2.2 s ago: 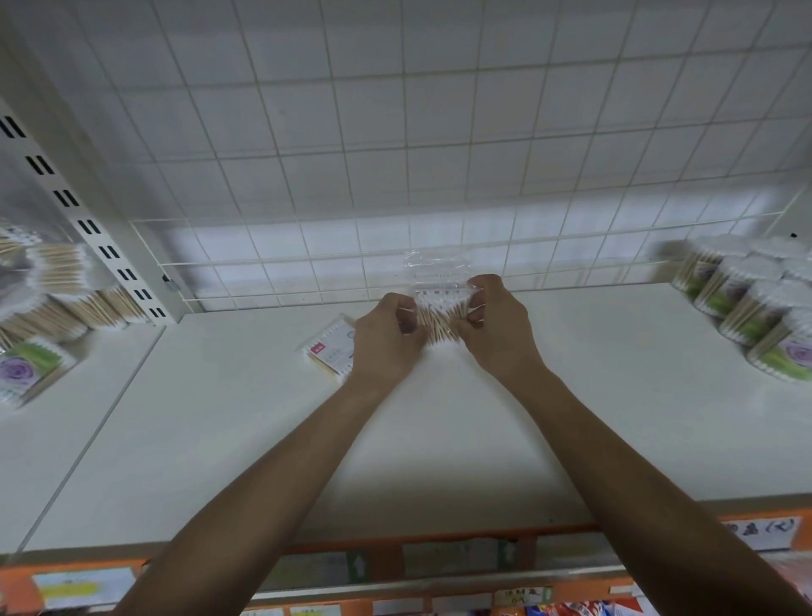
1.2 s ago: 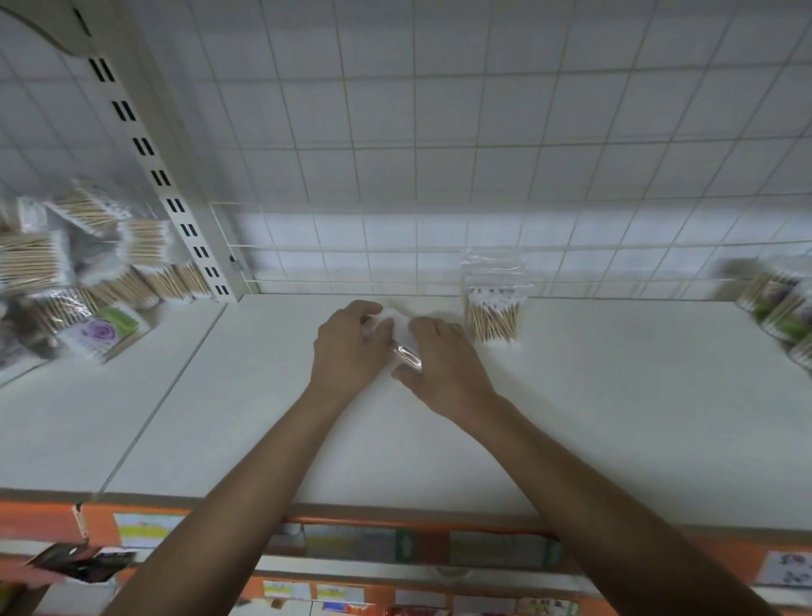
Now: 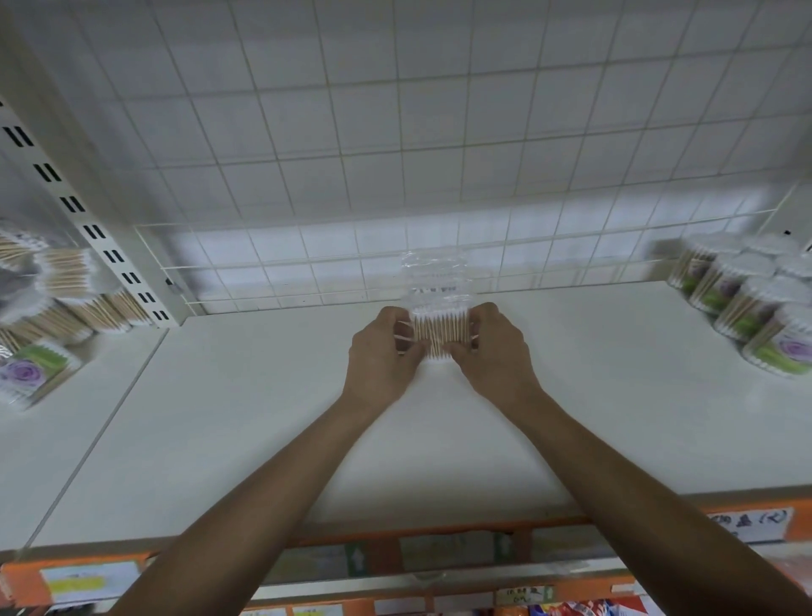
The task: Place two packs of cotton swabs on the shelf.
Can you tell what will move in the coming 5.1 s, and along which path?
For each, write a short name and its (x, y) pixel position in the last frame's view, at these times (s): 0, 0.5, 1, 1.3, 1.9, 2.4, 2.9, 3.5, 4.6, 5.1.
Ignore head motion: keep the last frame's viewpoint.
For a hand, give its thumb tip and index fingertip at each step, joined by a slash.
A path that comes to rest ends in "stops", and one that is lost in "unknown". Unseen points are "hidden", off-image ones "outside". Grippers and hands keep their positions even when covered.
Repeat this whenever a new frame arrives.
heart-shaped tub of cotton swabs: (33, 371) (33, 371) (33, 371) (33, 371) (33, 371) (31, 371) (44, 359) (200, 353) (643, 349) (634, 349)
heart-shaped tub of cotton swabs: (66, 271) (66, 271) (66, 271) (66, 271) (66, 271) (45, 276) (66, 313) (248, 330) (746, 372) outside
left hand: (423, 339)/(411, 320) (424, 337)/(412, 319) (376, 334)/(366, 309) (254, 362)/(242, 336) (32, 405)/(4, 381) (20, 400)/outside (54, 376)/outside (210, 368)/(193, 323) (672, 371)/(656, 320) (754, 353)/(762, 315)
right hand: (446, 341)/(467, 318) (446, 342)/(467, 319) (381, 339)/(385, 316) (261, 369)/(261, 338) (83, 328)/(59, 299) (108, 295)/(90, 282) (81, 326)/(92, 296) (289, 315)/(274, 319) (702, 390)/(733, 352) (762, 361)/(808, 301)

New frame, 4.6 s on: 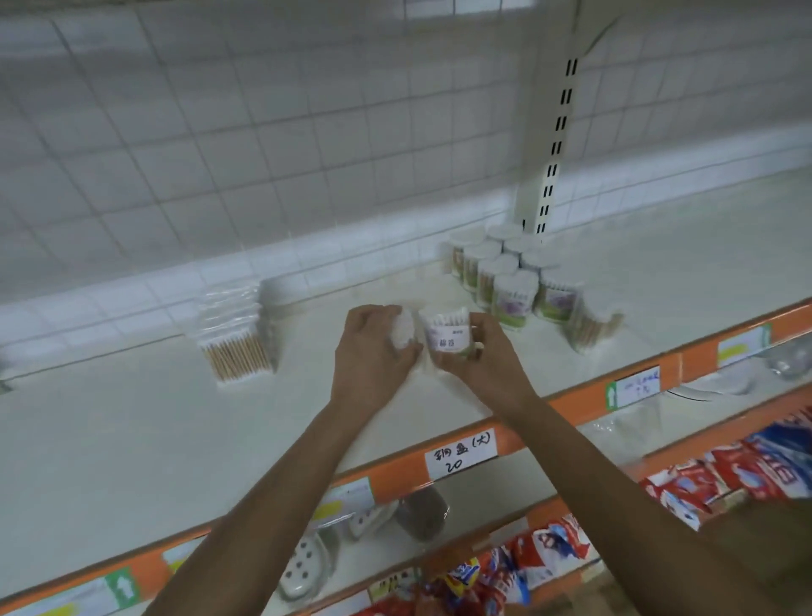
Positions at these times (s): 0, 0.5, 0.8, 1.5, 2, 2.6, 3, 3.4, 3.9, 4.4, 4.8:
heart-shaped tub of cotton swabs: (402, 330) (401, 332) (401, 333) (401, 333) (401, 333) (401, 333) (401, 333) (401, 333) (401, 333) (401, 333) (404, 313)
heart-shaped tub of cotton swabs: (448, 331) (489, 299) (508, 290) (546, 318) (542, 325) (541, 323) (544, 323) (547, 324) stops
left hand: (413, 343)/(397, 305) (449, 315)/(459, 286) (501, 295)/(487, 268) (551, 337)/(547, 299) (546, 344)/(530, 316) (546, 342)/(525, 317) (547, 342)/(528, 314) (550, 342)/(529, 315) (527, 335)/(501, 297) (423, 345)/(371, 310) (424, 332)/(384, 303)
right hand: (430, 352)/(454, 318) (469, 321)/(494, 270) (497, 322)/(519, 252) (599, 294)/(568, 274) (594, 295)/(586, 270) (595, 295)/(589, 268) (594, 295)/(588, 270) (593, 296)/(586, 272) (569, 277)/(558, 260) (444, 315)/(396, 282) (416, 309)/(396, 288)

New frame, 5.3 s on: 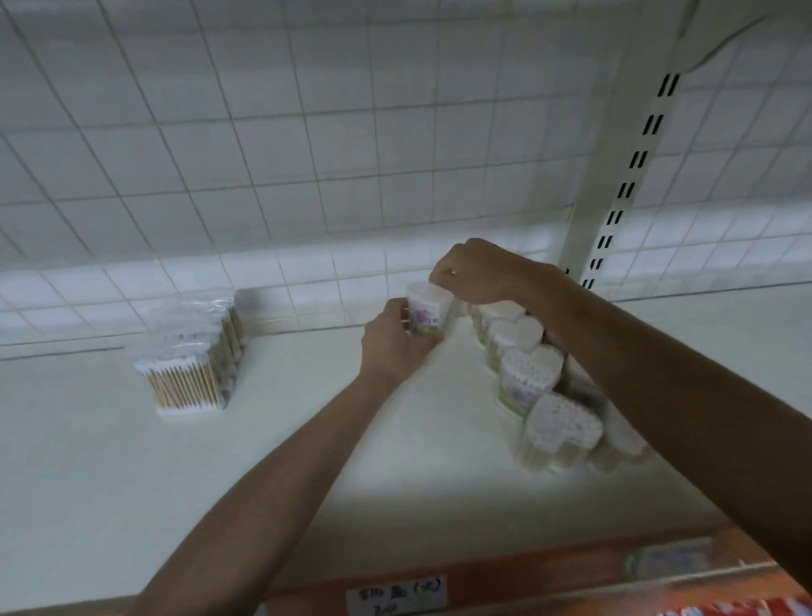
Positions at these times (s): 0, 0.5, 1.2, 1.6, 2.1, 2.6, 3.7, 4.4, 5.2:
heart-shaped tub of cotton swabs: (429, 309) (438, 298) stops
left hand: (442, 330)/(413, 306) (450, 318)/(420, 301) (452, 321)/(422, 295) (448, 322)/(420, 297) (430, 319)/(400, 284) (230, 328)/(215, 291) outside outside outside
right hand: (441, 270)/(465, 287) (466, 262)/(437, 269) (468, 263)/(441, 270) (466, 269)/(439, 274) (441, 264)/(422, 267) (257, 313)/(236, 299) outside outside outside

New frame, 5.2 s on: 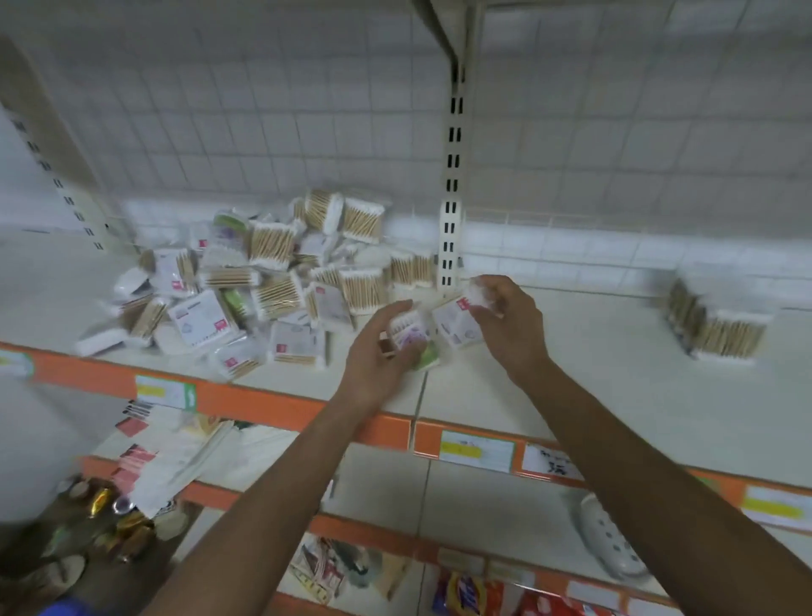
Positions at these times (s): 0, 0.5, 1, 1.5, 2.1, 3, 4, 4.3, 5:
heart-shaped tub of cotton swabs: (412, 338) (575, 353) (679, 352) (718, 355) (718, 355) (718, 355) (718, 355) (699, 351) outside
cotton swab bag with white and pink label: (461, 319) (645, 340) (790, 357) outside (776, 354) (749, 352) (740, 349) stops
left hand: (421, 342)/(416, 306) (599, 365)/(582, 327) (683, 372)/(673, 332) outside/(791, 354) (743, 371)/(734, 346) (763, 376)/(709, 333) (690, 371)/(660, 310) (680, 373)/(644, 328) outside
right hand: (474, 307)/(471, 282) (656, 328)/(649, 300) (804, 344)/(786, 318) outside (784, 359)/(792, 336) (758, 348)/(770, 342) (712, 374)/(692, 324) (680, 366)/(677, 332) outside

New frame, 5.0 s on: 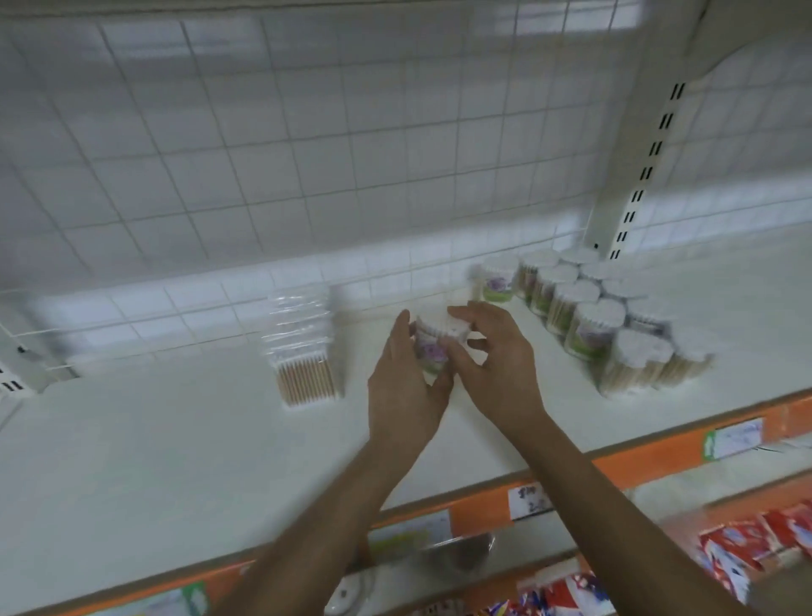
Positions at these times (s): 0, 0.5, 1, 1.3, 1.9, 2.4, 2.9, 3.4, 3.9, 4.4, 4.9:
heart-shaped tub of cotton swabs: (439, 340) (526, 307) (523, 290) stops
left hand: (450, 366)/(408, 310) (526, 320)/(507, 307) (516, 311)/(501, 291) (513, 310)/(496, 287) (522, 310)/(498, 289) (517, 313)/(496, 294) (391, 325)/(400, 289) (70, 413)/(33, 386) outside outside outside
right hand: (446, 340)/(448, 309) (521, 323)/(531, 287) (526, 308)/(537, 276) (524, 309)/(534, 276) (522, 316)/(534, 279) (526, 325)/(518, 300) (429, 321)/(416, 284) (83, 413)/(70, 368) outside outside outside

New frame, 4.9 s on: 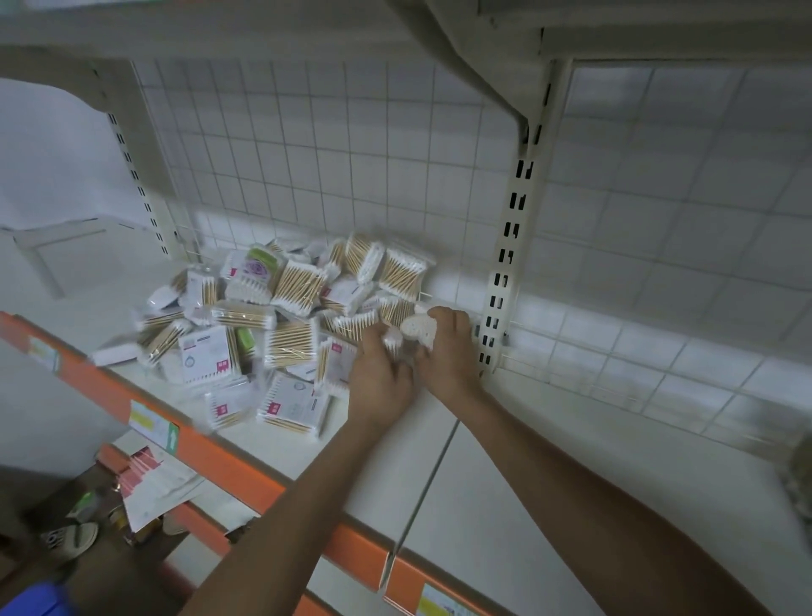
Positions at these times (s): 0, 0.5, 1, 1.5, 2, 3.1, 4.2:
cotton swab bag with white and pink label: (392, 340) (508, 395) (667, 501) (808, 563) outside outside outside
heart-shaped tub of cotton swabs: (420, 330) (559, 400) (779, 525) outside outside outside outside
left hand: (401, 358)/(386, 330) (508, 381)/(504, 370) (671, 461)/(649, 423) (790, 528)/(783, 488) outside outside outside
right hand: (420, 341)/(429, 309) (557, 380)/(577, 345) (729, 487)/(775, 463) outside outside outside outside

